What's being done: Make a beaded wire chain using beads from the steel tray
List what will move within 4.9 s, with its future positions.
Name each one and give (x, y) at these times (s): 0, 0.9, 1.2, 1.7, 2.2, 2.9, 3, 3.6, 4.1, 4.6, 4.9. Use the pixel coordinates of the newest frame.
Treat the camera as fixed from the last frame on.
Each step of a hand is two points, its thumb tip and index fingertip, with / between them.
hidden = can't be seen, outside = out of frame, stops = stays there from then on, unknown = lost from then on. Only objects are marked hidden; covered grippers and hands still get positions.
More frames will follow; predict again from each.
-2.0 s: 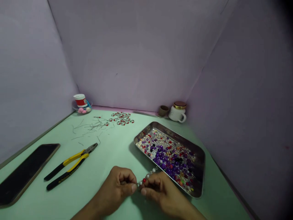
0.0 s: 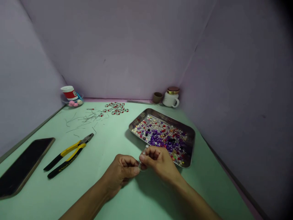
wire strand with white and red beads: (143, 156) (136, 151) (137, 151) (139, 153) (137, 154) stops
left hand: (141, 169)/(136, 171) (139, 160)/(136, 165) (139, 160)/(136, 165) (140, 162)/(136, 163) (138, 163)/(138, 170) (137, 164)/(138, 172) (137, 164)/(138, 172) (137, 164)/(138, 171) (138, 165)/(135, 173) (137, 162)/(132, 168) (138, 163)/(132, 168)
right hand: (139, 156)/(143, 161) (138, 167)/(138, 173) (137, 167)/(136, 166) (138, 162)/(137, 165) (140, 161)/(135, 163) (139, 163)/(136, 166) (139, 163)/(136, 166) (137, 162)/(138, 166) (137, 161)/(138, 167) (137, 166)/(136, 166) (140, 165)/(137, 168)

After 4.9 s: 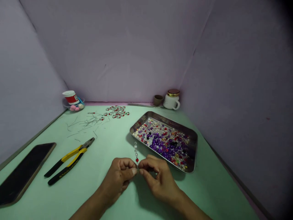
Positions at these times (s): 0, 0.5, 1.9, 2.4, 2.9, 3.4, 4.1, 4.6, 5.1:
wire strand with white and red beads: (137, 159) (137, 157) (141, 159) (142, 159) (144, 157) (145, 158) (145, 158) stops
left hand: (139, 169)/(134, 174) (138, 165)/(134, 171) (140, 168)/(138, 173) (140, 166)/(137, 173) (140, 166)/(138, 170) (143, 170)/(138, 173) (138, 170)/(137, 180) (135, 170)/(137, 171) (134, 164)/(133, 170)
right hand: (142, 171)/(139, 174) (139, 162)/(138, 161) (140, 161)/(138, 165) (138, 164)/(140, 168) (141, 162)/(141, 166) (141, 163)/(139, 164) (139, 162)/(140, 167) (139, 164)/(141, 169) (140, 164)/(141, 170)

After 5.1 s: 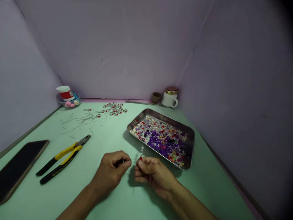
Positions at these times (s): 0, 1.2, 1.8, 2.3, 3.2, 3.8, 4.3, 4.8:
left hand: (130, 161)/(130, 167) (129, 171)/(131, 164) (134, 170)/(137, 170) (134, 175)/(137, 183) (133, 171)/(134, 178) stops
right hand: (136, 162)/(138, 167) (135, 164)/(135, 168) (136, 163)/(135, 169) (137, 163)/(136, 168) (135, 165)/(135, 167) (136, 164)/(136, 160) (134, 165)/(135, 162) (133, 165)/(136, 165)

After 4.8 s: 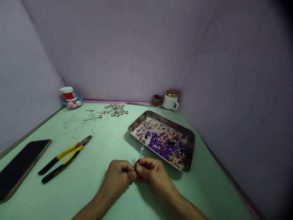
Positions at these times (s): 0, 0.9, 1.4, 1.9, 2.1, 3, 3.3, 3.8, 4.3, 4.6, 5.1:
wire strand with white and red beads: (139, 159) (141, 158) (142, 159) (136, 166) (136, 171) (135, 163) (134, 165) (133, 171) (134, 173) (136, 173) (136, 177)
left hand: (135, 173)/(134, 178) (136, 174)/(135, 180) (136, 173)/(136, 178) (125, 177)/(128, 182) (122, 182)/(126, 188) (134, 163)/(135, 162) (134, 165)/(135, 164) (135, 164)/(135, 165) (136, 166)/(136, 170) (136, 166)/(136, 170) (135, 172)/(136, 174)
right hand: (134, 166)/(136, 167) (140, 160)/(138, 161) (139, 159)/(140, 166) (140, 166)/(140, 172) (137, 181)/(131, 169) (137, 163)/(135, 161) (133, 167)/(132, 164) (133, 166)/(132, 167) (135, 166)/(133, 169) (136, 167)/(134, 171) (136, 171)/(132, 179)

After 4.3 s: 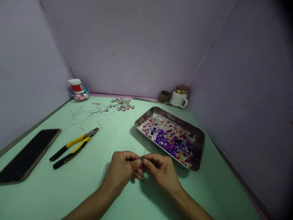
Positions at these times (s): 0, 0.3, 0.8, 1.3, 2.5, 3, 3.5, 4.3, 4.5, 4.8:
wire strand with white and red beads: (141, 166) (142, 167) (143, 170) (140, 169) (134, 161) (133, 159) (131, 157) (134, 159) stops
left hand: (143, 160)/(142, 164) (143, 160)/(142, 163) (141, 166)/(143, 168) (137, 163)/(142, 167) (133, 156)/(133, 159) (134, 151)/(133, 155) (132, 149)/(131, 154) (134, 155)/(134, 158) stops
right hand: (142, 160)/(140, 163) (143, 161)/(140, 165) (143, 165)/(139, 172) unknown

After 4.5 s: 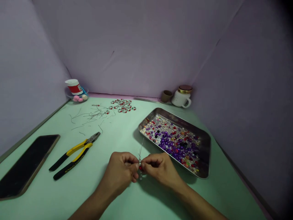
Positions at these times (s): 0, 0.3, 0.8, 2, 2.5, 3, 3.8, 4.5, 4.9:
wire strand with white and red beads: (140, 168) (141, 167) (141, 166) (136, 156) (134, 153) (137, 153) (139, 161) (140, 163) (135, 166)
left hand: (140, 165)/(140, 167) (141, 164)/(140, 166) (143, 161)/(142, 163) (135, 152)/(135, 153) (130, 150)/(131, 149) (132, 152)/(132, 150) (135, 152)/(135, 155) (138, 153)/(138, 156) (137, 152)/(137, 157)
right hand: (143, 166)/(139, 172) (143, 164)/(140, 170) (142, 163)/(138, 166) (140, 166)/(139, 160) (141, 169)/(139, 153) (148, 153)/(145, 149) (149, 155)/(146, 156) (150, 154)/(148, 158) (145, 156)/(141, 152)

